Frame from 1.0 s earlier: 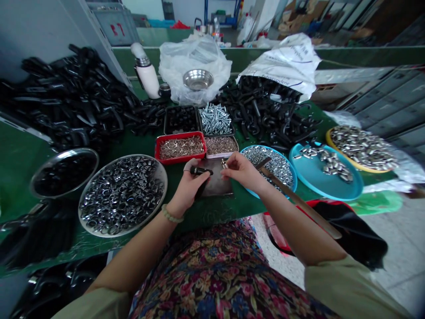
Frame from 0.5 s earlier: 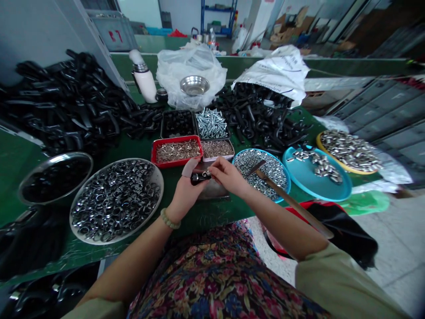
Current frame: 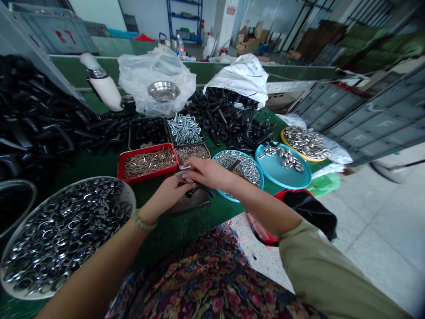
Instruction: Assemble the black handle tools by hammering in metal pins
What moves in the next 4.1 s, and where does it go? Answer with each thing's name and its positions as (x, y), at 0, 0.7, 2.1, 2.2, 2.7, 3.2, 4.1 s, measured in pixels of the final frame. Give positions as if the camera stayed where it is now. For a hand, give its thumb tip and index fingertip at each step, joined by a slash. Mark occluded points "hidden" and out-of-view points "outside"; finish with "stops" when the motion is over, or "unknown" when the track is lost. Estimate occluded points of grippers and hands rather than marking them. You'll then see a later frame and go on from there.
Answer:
black plastic handle body: (188, 186) (176, 187) (174, 207) (177, 211) (164, 195) (173, 198) (173, 198)
chrome metal sleeve: (184, 179) (171, 172) (181, 189) (180, 193) (166, 190) (186, 186) (188, 187)
black hooked lever handle: hidden hidden (208, 217) (208, 220) (174, 193) (184, 182) (184, 182)
left hand: (193, 185)/(195, 180) (177, 175)/(176, 176) (182, 196)/(184, 193) (183, 195)/(184, 193) (164, 194)/(164, 182) (157, 163)/(159, 160) (158, 157)/(163, 156)
right hand: (192, 169)/(191, 166) (240, 139)/(242, 141) (177, 183)/(187, 196) (177, 183)/(186, 197) (172, 164)/(171, 175) (161, 157)/(161, 155) (192, 182)/(194, 184)

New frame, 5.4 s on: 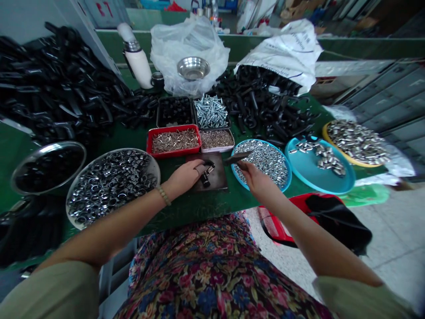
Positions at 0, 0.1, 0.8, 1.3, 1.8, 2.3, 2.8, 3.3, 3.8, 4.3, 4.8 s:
chrome metal sleeve: (209, 170) (208, 170) (208, 170) (207, 164) (203, 164) (203, 163) (203, 163) (203, 163) stops
black hooked lever handle: (208, 165) (207, 165) (206, 164) (209, 175) (211, 178) stops
wooden-handled hammer: (256, 180) (243, 177) (237, 175) (263, 166) (258, 166) stops
left hand: (202, 171)/(207, 169) (200, 175)/(204, 169) (195, 179)/(203, 168) (196, 171)/(197, 174) (201, 180)/(201, 174) (201, 182)/(203, 173) (201, 181)/(203, 174) (201, 181)/(203, 174) (202, 182)/(206, 173) (207, 173)/(208, 169) (209, 171)/(207, 172)
right hand: (244, 171)/(239, 164) (233, 171)/(228, 162) (240, 167)/(237, 157) (242, 156)/(239, 154) (245, 166)/(241, 170) (213, 161)/(214, 161) (207, 161)/(210, 162) (196, 145)/(203, 152) (234, 160)/(232, 160) (233, 164)/(230, 162) (240, 164)/(236, 160)

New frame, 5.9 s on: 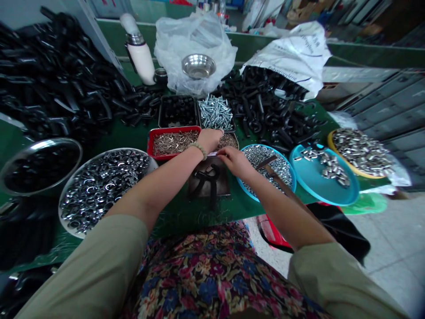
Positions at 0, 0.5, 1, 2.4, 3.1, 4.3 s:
wooden-handled hammer: (286, 188) (286, 188) (286, 188) (239, 181) (234, 200) (263, 199)
left hand: (218, 138)/(218, 138) (214, 148)/(217, 148) (205, 175)/(206, 175) (205, 187)/(208, 179) (207, 144)/(208, 144) (211, 174)/(212, 170)
right hand: (218, 154)/(217, 155) (213, 164)/(211, 164) (215, 170)/(213, 170) (233, 176)/(228, 160) (228, 192)/(222, 178) (251, 185)/(249, 172)

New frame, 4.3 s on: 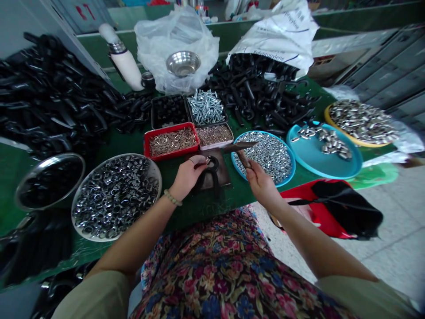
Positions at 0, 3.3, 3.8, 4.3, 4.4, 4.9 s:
black plastic handle body: (201, 175) (204, 175) (193, 175) (200, 171) (203, 173) (75, 225)
chrome metal sleeve: (208, 160) (209, 159) (198, 153) (206, 153) (202, 156) (70, 200)
black hooked lever handle: (215, 176) (218, 169) (209, 175) (217, 176) (215, 163) (98, 219)
wooden-handled hammer: (256, 179) (277, 177) stops
left hand: (207, 166)/(208, 162) (78, 174)/(81, 171) (171, 170)/(165, 169) (187, 171)/(188, 165) (190, 176)/(193, 170) (91, 234)/(103, 214)
right hand: (247, 170)/(245, 158) (214, 171)/(222, 169) (210, 168)/(213, 185) (214, 166)/(216, 176) (209, 171)/(213, 173) (91, 225)/(109, 219)

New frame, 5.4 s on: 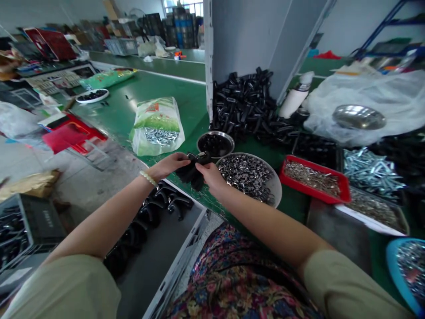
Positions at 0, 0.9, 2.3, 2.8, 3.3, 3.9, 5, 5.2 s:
black plastic handle body: (193, 161) (145, 197) hidden hidden hidden hidden hidden hidden
chrome metal sleeve: (201, 155) (152, 180) hidden hidden hidden hidden hidden hidden
black hooked lever handle: (204, 163) (165, 196) hidden hidden hidden hidden hidden hidden
bunch of assembled black handle tools: (189, 175) (156, 202) hidden hidden hidden hidden hidden hidden
silver bolt: hidden hidden hidden hidden hidden (407, 211) (341, 234) (342, 235)
small black plastic knob: hidden hidden hidden hidden hidden (386, 199) (348, 242) (346, 245)
left hand: (194, 161)/(191, 162) (153, 193)/(160, 199) unknown
right hand: (195, 162)/(201, 166) (156, 199)/(160, 191) (236, 227)/(228, 218) (374, 171)/(366, 171) (374, 167)/(369, 164) (407, 212)/(404, 208) (353, 244)/(342, 238) (351, 248)/(346, 243)

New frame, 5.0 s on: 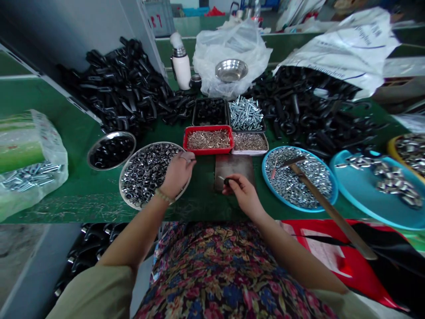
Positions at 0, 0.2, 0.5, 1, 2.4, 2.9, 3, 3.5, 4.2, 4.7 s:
silver bolt: (222, 179) (222, 179) (229, 184) (234, 184) (288, 180) (253, 179) (255, 177) (235, 170) (250, 169) (241, 164)
small black plastic knob: (227, 183) (226, 186) (232, 190) hidden (287, 190) (260, 185) (263, 183) (245, 178) (257, 175) (247, 172)
left hand: (198, 164)/(200, 160) (184, 153)/(183, 151) (184, 157)/(184, 155) (235, 182)/(229, 173) (275, 171)/(279, 169) (249, 178)/(249, 177) (243, 174)/(248, 173) (228, 165)/(236, 151) (180, 124)/(175, 115) (183, 129)/(180, 117)
right hand: (228, 183)/(226, 181) (227, 187)/(227, 183) (232, 191)/(232, 188) (241, 199)/(231, 191) (288, 194)/(286, 187) (260, 188)/(254, 182) (263, 183)/(256, 177) (245, 178)/(242, 175) (260, 175)/(258, 171) (248, 173)/(245, 169)

